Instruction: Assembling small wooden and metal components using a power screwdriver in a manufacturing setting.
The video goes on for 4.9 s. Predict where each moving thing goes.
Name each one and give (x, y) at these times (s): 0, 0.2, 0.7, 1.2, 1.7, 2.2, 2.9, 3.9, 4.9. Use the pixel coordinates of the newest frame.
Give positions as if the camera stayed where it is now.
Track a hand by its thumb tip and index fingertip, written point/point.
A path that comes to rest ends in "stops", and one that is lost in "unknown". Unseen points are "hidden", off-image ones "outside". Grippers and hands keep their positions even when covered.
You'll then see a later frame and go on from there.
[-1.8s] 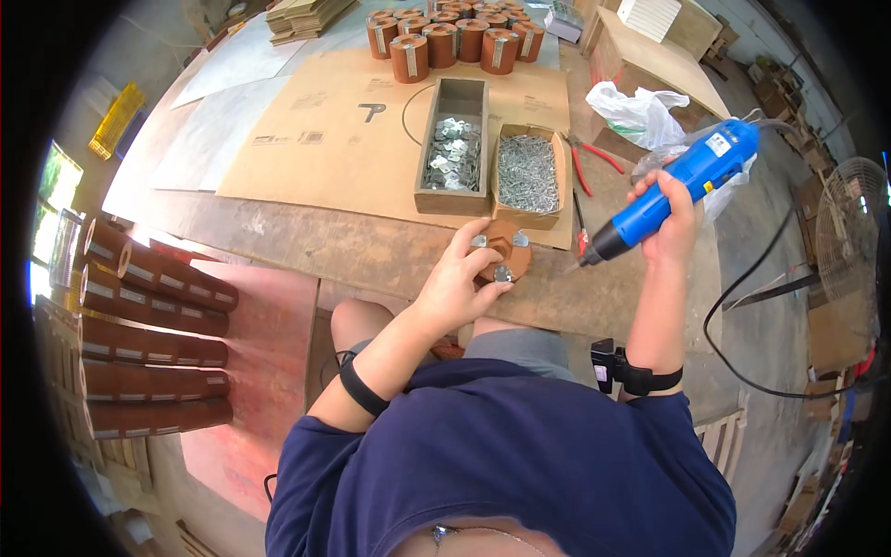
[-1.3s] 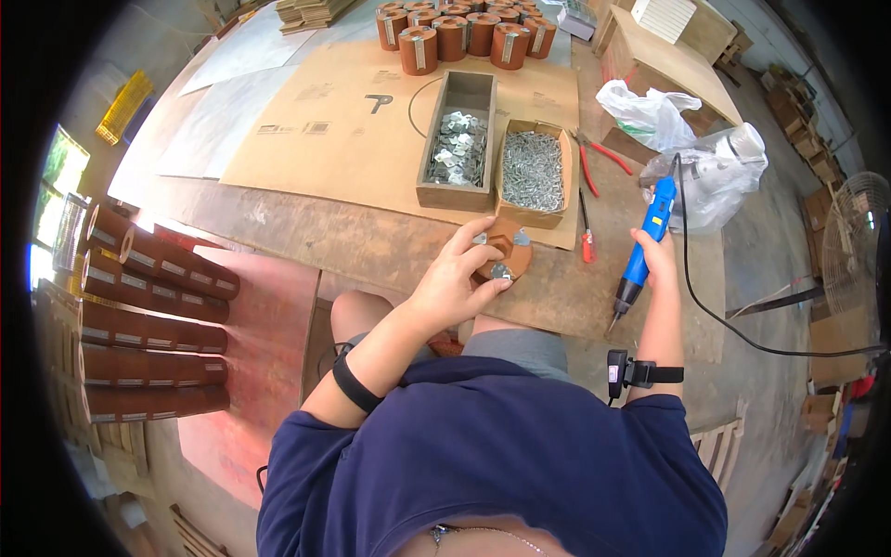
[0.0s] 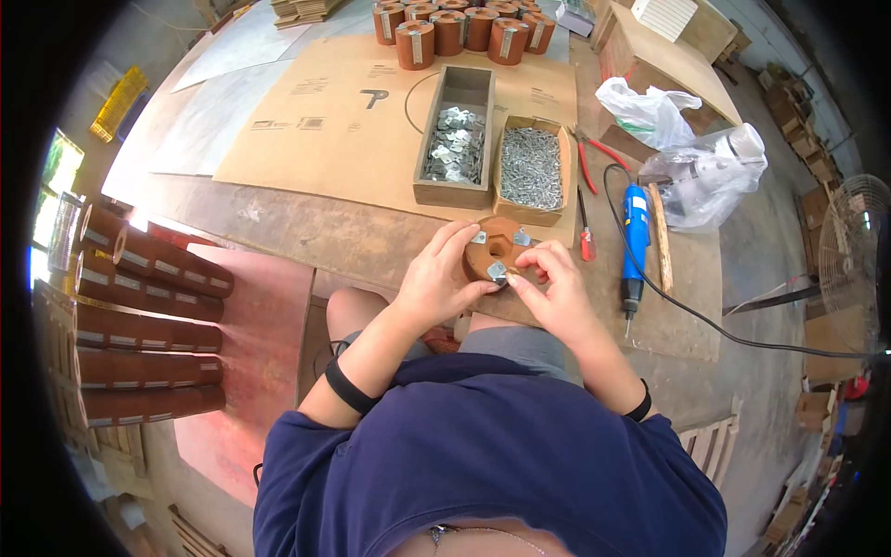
brown wooden cylinder with metal clips: (497, 251) (497, 250) (499, 250) (499, 252) (500, 254) (500, 261) (497, 265) stops
red-handled hand screwdriver: (585, 231) (585, 231) (585, 231) (585, 231) (584, 225) (628, 207) (526, 263) (518, 249) (579, 230)
left hand: (490, 287)/(476, 227) (491, 288)/(479, 228) (496, 287)/(483, 218) (494, 291)/(476, 227) (481, 288)/(497, 244) (505, 299)/(494, 267) (488, 296)/(496, 269) (486, 301)/(498, 275) (485, 309)/(465, 262)
right hand: (522, 275)/(531, 269) (521, 275)/(527, 270) (565, 258)/(569, 254) (531, 241)/(532, 238) (574, 258)/(583, 234) (619, 205)/(625, 191) (580, 212)/(553, 239) (515, 258)/(526, 262) (567, 228)/(572, 229)

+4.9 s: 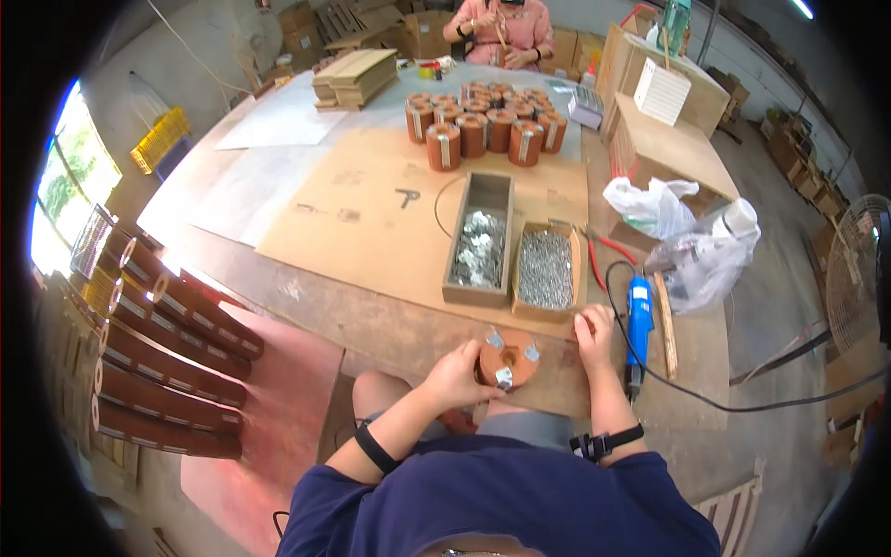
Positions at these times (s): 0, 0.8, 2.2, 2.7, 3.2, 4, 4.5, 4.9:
brown wooden cylinder with metal clips: (508, 359) (391, 167) (409, 138) stops
red-handled hand screwdriver: (588, 320) hidden hidden hidden (603, 343) (603, 343) (603, 343) (601, 336)
brown wooden cylinder with metal strips: (173, 294) (173, 294) (173, 294) (173, 291) (179, 290) (386, 319) (513, 350) (512, 349)
left hand: (501, 393)/(484, 352) (411, 175)/(381, 178) (219, 235)/(205, 224) (178, 305)/(163, 296) (181, 301)/(170, 287) (376, 347)/(372, 319) (505, 378)/(510, 351) (502, 380)/(483, 324)
right hand: (577, 320)/(581, 320) (575, 325)/(580, 327) (589, 314)/(595, 317) (613, 300)/(617, 305) (669, 347)/(673, 351) (605, 356)/(608, 359) (621, 354)/(634, 342) (577, 352)/(584, 340)

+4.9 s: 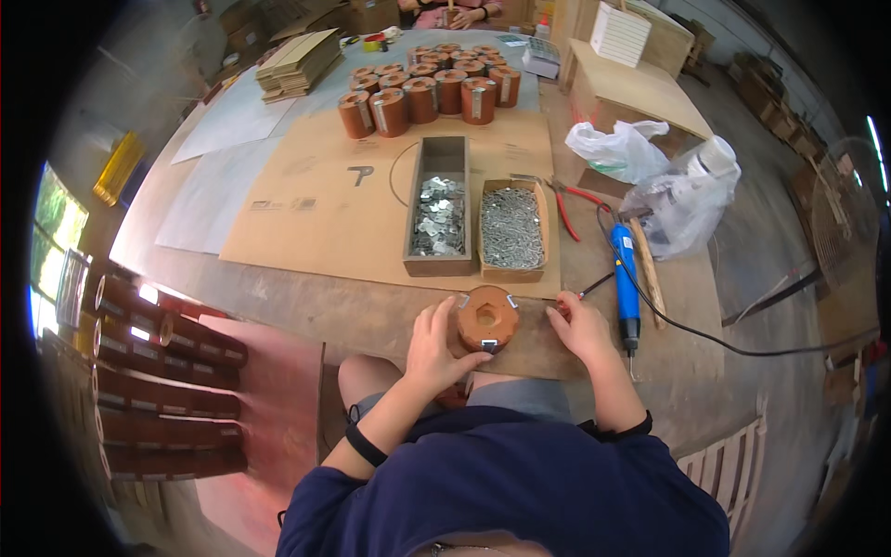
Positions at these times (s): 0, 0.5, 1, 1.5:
blue power screwdriver: (625, 284) (625, 284) (625, 284) (617, 263)
red-handled hand screwdriver: (581, 294) (597, 280) (582, 247) (570, 250)
left hand: (481, 354)/(451, 299) (497, 352)/(470, 307) (500, 353)/(474, 306) (488, 359)/(463, 315)
right hand: (558, 313)/(563, 300) (597, 302)/(595, 296) (599, 267)/(595, 252) (618, 280)/(639, 255)

